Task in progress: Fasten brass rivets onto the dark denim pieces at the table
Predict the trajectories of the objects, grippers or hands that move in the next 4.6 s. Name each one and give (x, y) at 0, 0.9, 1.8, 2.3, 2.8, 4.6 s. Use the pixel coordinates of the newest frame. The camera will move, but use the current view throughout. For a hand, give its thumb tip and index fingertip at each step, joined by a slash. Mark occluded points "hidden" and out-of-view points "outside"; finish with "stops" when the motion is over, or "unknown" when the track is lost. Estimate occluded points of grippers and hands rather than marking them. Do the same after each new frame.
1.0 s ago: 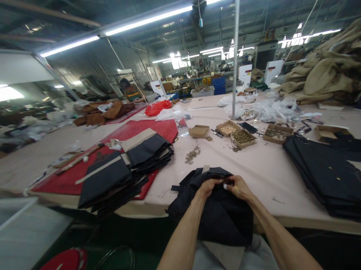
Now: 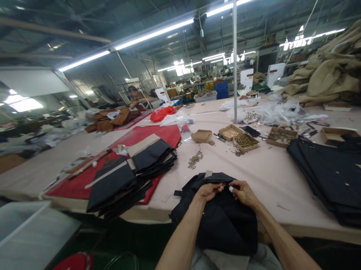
right hand: (231, 190)/(228, 186) (229, 193)/(228, 191) (237, 193)/(234, 188) (239, 190)/(237, 186) (236, 194)/(234, 190) (232, 192)/(232, 192)

